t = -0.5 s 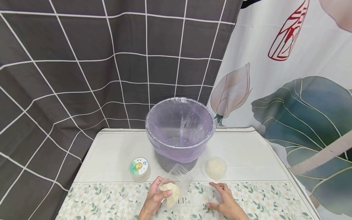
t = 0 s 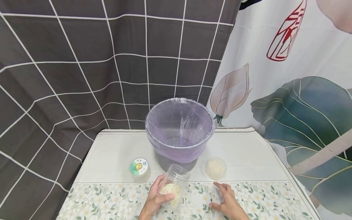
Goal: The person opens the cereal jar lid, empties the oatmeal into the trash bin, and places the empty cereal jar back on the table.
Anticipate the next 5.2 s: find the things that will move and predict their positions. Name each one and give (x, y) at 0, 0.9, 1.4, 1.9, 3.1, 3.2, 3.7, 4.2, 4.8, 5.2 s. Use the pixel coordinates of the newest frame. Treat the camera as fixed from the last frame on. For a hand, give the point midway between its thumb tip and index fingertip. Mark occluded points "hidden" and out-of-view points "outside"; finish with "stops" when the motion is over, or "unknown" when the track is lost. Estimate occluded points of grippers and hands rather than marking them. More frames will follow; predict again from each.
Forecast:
clear plastic cereal jar: (174, 185) (171, 183) (168, 181) (168, 179) (166, 176) (166, 175) (167, 175) (168, 173) (167, 171) (167, 170)
left hand: (173, 186) (173, 189) (171, 185) (170, 184) (168, 181) (167, 180) (169, 180) (169, 180) (169, 176) (169, 176)
right hand: (214, 195) (218, 193) (218, 194) (218, 194) (220, 190) (221, 188) (224, 183) (224, 177) (225, 168) (224, 164)

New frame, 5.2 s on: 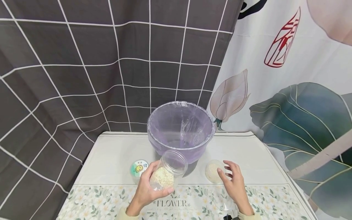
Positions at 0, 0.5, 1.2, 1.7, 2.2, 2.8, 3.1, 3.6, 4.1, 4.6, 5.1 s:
clear plastic cereal jar: (168, 170) (165, 168) (163, 167) (162, 165) (160, 162) (160, 160) (159, 159) (156, 156) (155, 153) (155, 149) (151, 146)
left hand: (170, 176) (167, 173) (165, 171) (164, 169) (162, 167) (161, 165) (160, 164) (156, 160) (156, 157) (157, 153) (150, 150)
right hand: (224, 166) (223, 160) (225, 155) (225, 150) (224, 146) (222, 142) (221, 140) (222, 136) (220, 129) (218, 123) (214, 119)

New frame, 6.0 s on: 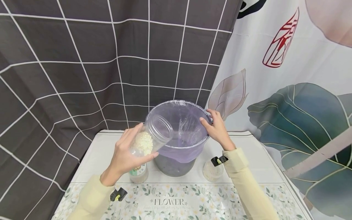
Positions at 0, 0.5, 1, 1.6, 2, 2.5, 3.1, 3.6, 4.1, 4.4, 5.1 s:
clear plastic cereal jar: (151, 137) (153, 137) (153, 136) (154, 132) (156, 130) (156, 129) (156, 126) stops
left hand: (151, 140) (152, 140) (153, 139) (153, 135) (156, 132) (156, 130) (158, 128) stops

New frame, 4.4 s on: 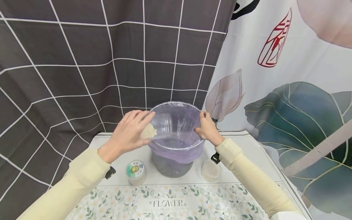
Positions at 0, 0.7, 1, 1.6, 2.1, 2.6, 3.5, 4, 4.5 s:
clear plastic cereal jar: (153, 126) (154, 126) (154, 126) (154, 125) (154, 123) (155, 121) (156, 120) (157, 118) (157, 116)
left hand: (154, 127) (154, 126) (155, 126) (153, 125) (151, 121) (153, 118) (158, 116) (159, 117) (163, 118)

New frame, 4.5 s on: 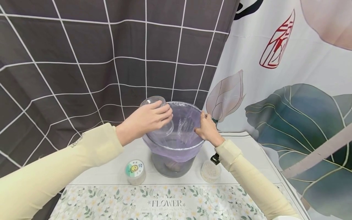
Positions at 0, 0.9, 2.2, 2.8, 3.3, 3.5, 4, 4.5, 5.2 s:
clear plastic cereal jar: (158, 116) (163, 113) (165, 114) (167, 115) (168, 114) (168, 114) (166, 114) (162, 114) (157, 114)
left hand: (164, 118) (172, 119) (164, 115) (166, 117) (167, 117) (167, 116) (166, 115) (161, 116) (168, 113)

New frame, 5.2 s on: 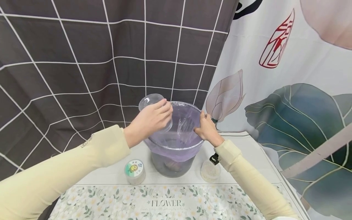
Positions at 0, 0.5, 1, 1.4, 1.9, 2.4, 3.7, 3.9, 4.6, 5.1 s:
clear plastic cereal jar: (156, 114) (156, 118) (156, 121) (156, 120) (157, 117) (157, 116) (160, 116) (160, 116) (161, 118) (164, 119)
left hand: (167, 113) (163, 119) (158, 121) (156, 117) (153, 114) (155, 117) (161, 121) (161, 121) (164, 123) (166, 123)

